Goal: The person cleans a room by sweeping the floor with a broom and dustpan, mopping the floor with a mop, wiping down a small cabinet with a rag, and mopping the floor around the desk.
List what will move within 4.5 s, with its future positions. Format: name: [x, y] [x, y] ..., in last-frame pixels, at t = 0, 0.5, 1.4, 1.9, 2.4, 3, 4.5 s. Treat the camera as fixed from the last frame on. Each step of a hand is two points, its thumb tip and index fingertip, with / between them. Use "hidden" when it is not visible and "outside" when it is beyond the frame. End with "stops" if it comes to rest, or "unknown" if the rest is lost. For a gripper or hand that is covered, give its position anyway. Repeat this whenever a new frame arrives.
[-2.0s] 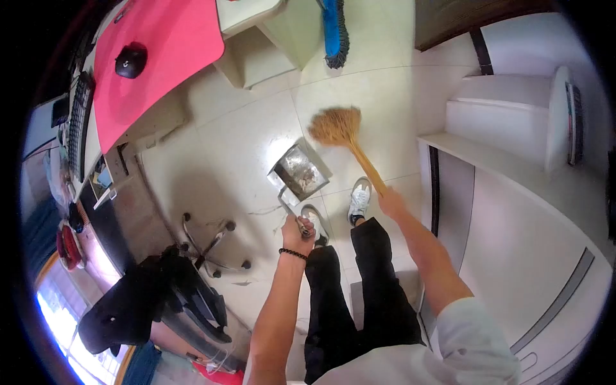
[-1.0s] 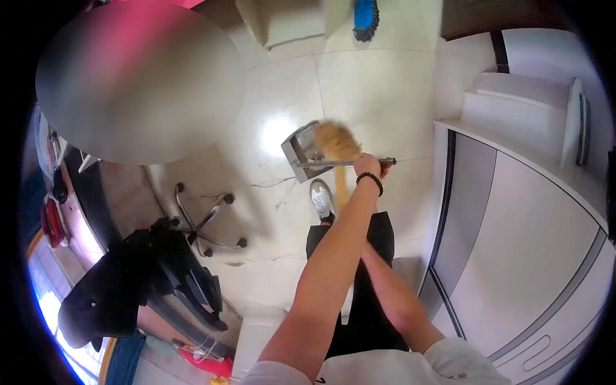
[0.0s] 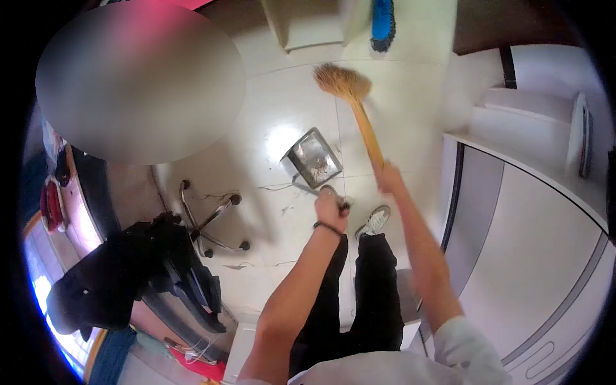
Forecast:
straw broom: [354, 101] [348, 170] [305, 165] [295, 188] [368, 81] [320, 154] [283, 293]
long-handled metal dustpan: [311, 161] [276, 198] [247, 202] [239, 200] [264, 187] [268, 179] [299, 338]
left hand: [327, 188]/[333, 194] [281, 240]/[284, 247] [265, 212]/[273, 217] [263, 204]/[267, 205] [261, 215]/[262, 220] [280, 192]/[283, 195] [347, 338]/[352, 344]
right hand: [373, 162]/[380, 171] [385, 219]/[394, 219] [338, 236]/[340, 247] [316, 247]/[325, 250] [382, 116]/[376, 130] [338, 214]/[345, 223] [315, 295]/[325, 297]

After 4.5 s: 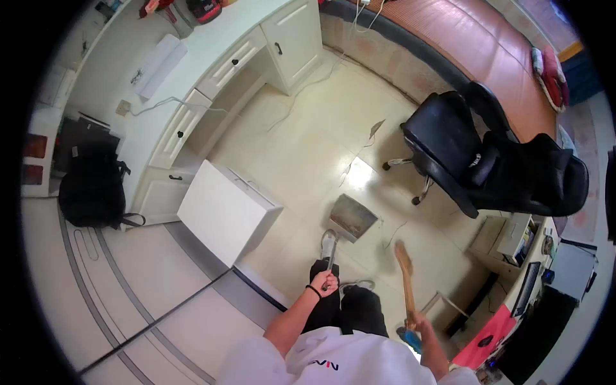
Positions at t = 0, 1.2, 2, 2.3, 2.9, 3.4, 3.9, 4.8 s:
straw broom: [406, 270] [418, 235] [425, 265] [393, 290] [390, 274] [386, 377] outside outside
long-handled metal dustpan: [350, 218] [368, 214] [391, 242] [403, 262] [397, 276] [408, 353] outside outside
left hand: [330, 269]/[329, 275] [323, 243]/[324, 247] [357, 252]/[357, 256] [376, 264]/[375, 268] [390, 289]/[388, 291] [397, 348]/[396, 350] outside outside
right hand: [409, 308]/[408, 315] [412, 269]/[413, 274] [407, 288]/[406, 291] [372, 317]/[371, 320] [353, 294]/[344, 294] [370, 377]/[368, 374] outside outside

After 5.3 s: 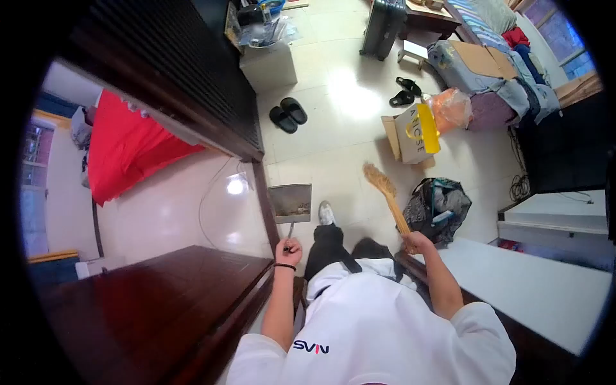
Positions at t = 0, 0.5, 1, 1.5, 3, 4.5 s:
straw broom: [390, 195] [375, 101] [304, 102] [263, 123] hidden hidden
long-handled metal dustpan: [291, 204] [302, 106] [275, 131] [261, 154] hidden hidden
blue flat mop: [329, 328] [329, 328] [329, 328] [329, 328] [329, 328] outside
left hand: [286, 237]/[285, 243] [285, 139]/[284, 145] [283, 139]/[284, 141] [271, 139]/[275, 141] [390, 365]/[386, 362] outside
right hand: [402, 232]/[403, 237] [398, 130]/[401, 134] [305, 100]/[305, 104] [242, 113]/[240, 119] outside outside

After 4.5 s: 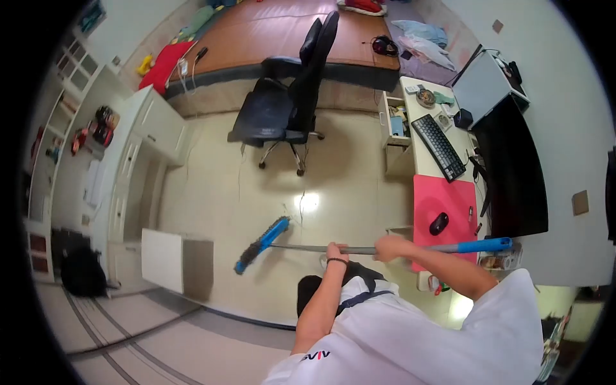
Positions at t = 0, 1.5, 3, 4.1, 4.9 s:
blue flat mop: [265, 244] [274, 165] [209, 186] [164, 166] [192, 100]
black office chair: [284, 101] [284, 101] [314, 134] [340, 194] [340, 194]
cream desk drawer: [395, 119] [401, 106] hidden [399, 115] [399, 115]
left hand: [331, 242]/[336, 244] [234, 172]/[245, 176] [192, 174]/[192, 176] [208, 201]/[214, 206] [208, 129]/[209, 133]
right hand: [376, 260]/[383, 255] [397, 140]/[401, 137] [342, 113]/[331, 105] [189, 245]/[198, 248] [191, 140]/[197, 141]

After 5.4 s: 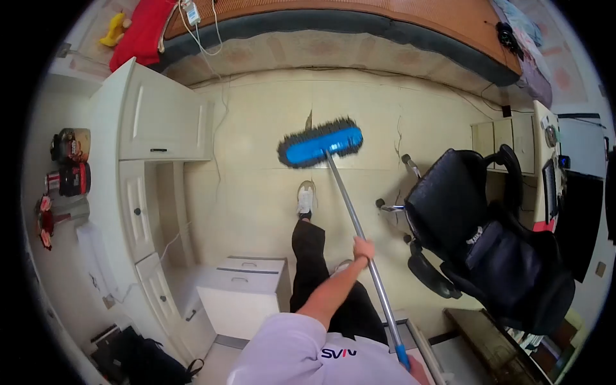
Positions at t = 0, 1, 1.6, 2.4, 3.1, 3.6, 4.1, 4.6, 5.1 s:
blue flat mop: [322, 145] [365, 82] [376, 157] [449, 111] [493, 114] [413, 104] [338, 79] [317, 135] [244, 179]
left hand: [367, 241]/[360, 240] [370, 170]/[364, 168] [375, 258]/[366, 256] [403, 179]/[394, 179] [447, 134]/[439, 132] [352, 181]/[344, 176] [337, 176]/[330, 177] [363, 231]/[354, 231] unknown
right hand: [400, 362]/[404, 355] [365, 293]/[366, 295] [367, 382]/[363, 381] [381, 255]/[365, 262] [412, 108]/[406, 110] [292, 293]/[285, 301] [355, 316]/[359, 322] [423, 344]/[426, 342] unknown

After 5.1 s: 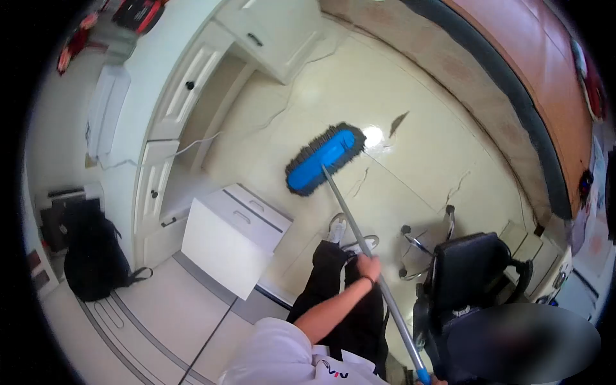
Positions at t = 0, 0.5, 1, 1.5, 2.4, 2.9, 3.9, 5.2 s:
blue flat mop: [336, 134] [243, 129] [260, 122] [226, 116] [187, 142] [190, 141] [201, 122] [210, 111]

